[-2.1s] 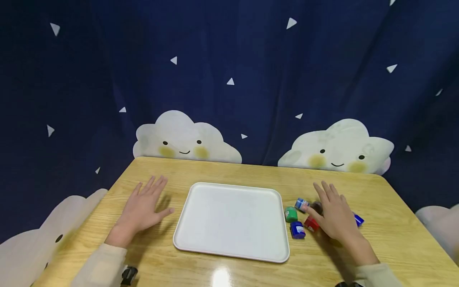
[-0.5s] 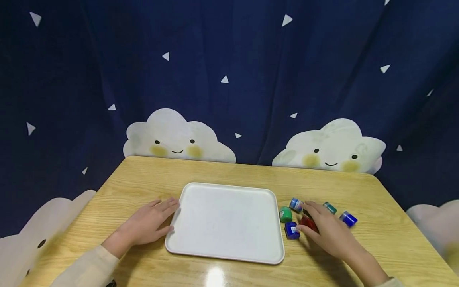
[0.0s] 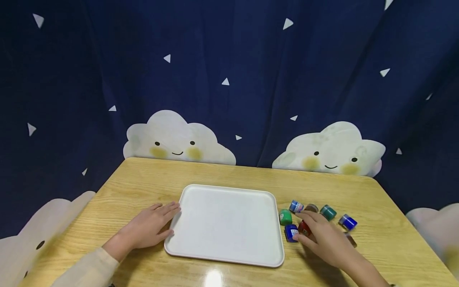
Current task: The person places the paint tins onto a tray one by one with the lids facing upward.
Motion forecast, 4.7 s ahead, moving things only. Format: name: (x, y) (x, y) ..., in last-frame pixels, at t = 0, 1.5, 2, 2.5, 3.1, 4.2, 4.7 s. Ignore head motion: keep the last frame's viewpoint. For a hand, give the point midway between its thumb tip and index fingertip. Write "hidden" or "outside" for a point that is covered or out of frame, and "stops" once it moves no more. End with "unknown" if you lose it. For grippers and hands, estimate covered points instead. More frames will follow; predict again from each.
dark blue paint tin: (291, 233) (291, 233) (292, 235) (293, 235) (292, 236) (295, 242) (285, 233)
right hand: (295, 224) (288, 234) (288, 235) (287, 235) (285, 238) (288, 241) (281, 230)

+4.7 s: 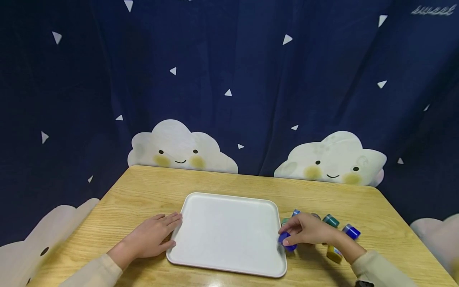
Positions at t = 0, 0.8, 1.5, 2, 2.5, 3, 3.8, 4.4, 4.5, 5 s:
dark blue paint tin: (287, 241) (262, 228) (239, 221) (226, 212) (216, 209) (208, 208) stops
right hand: (283, 238) (259, 226) (237, 219) (224, 211) (215, 208) (207, 206) (204, 207) (207, 208) (208, 207) (230, 207)

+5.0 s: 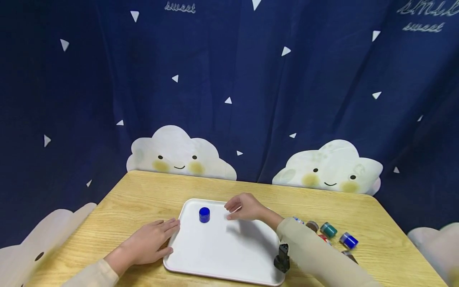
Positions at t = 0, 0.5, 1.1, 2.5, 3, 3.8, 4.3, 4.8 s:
light green paint tin: (286, 233) (286, 233) (286, 233) (286, 235) (287, 235) (276, 229) (265, 232) (250, 224)
right hand: (229, 213) (253, 218) (279, 224) (282, 235) (284, 236) (273, 229) (262, 231) (249, 224)

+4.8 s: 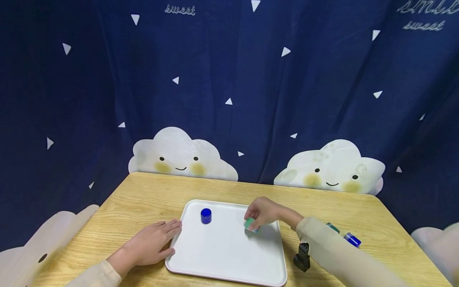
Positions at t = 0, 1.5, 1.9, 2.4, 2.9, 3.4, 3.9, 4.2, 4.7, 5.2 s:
light green paint tin: (252, 225) (220, 216) stops
right hand: (250, 225) (220, 214) (220, 216) (221, 217) (223, 214) (247, 205) (271, 209) (281, 210) (291, 214) (297, 220)

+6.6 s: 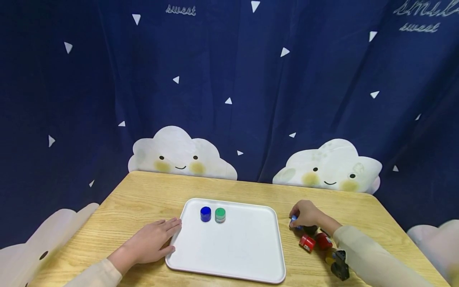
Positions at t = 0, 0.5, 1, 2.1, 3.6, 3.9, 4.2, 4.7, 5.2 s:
light blue paint tin: (295, 221) (289, 219) (280, 218) (248, 220) (233, 216) stops
right hand: (292, 222) (286, 220) (275, 219) (247, 220) (234, 215) (235, 216) (235, 217) (236, 215) (261, 214)

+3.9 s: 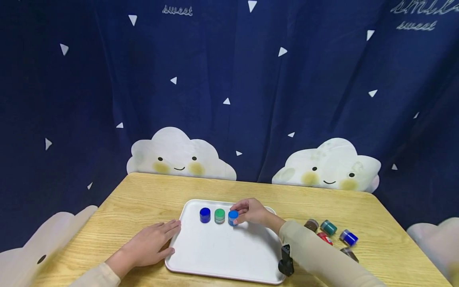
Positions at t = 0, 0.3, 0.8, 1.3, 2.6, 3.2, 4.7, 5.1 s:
red paint tin: (307, 243) (307, 243) (307, 243) (307, 243) (307, 243) (307, 243) (288, 233) (277, 228)
right hand: (234, 217) (235, 217) (235, 215) (261, 214) (304, 237) (304, 244) (286, 236) (275, 230)

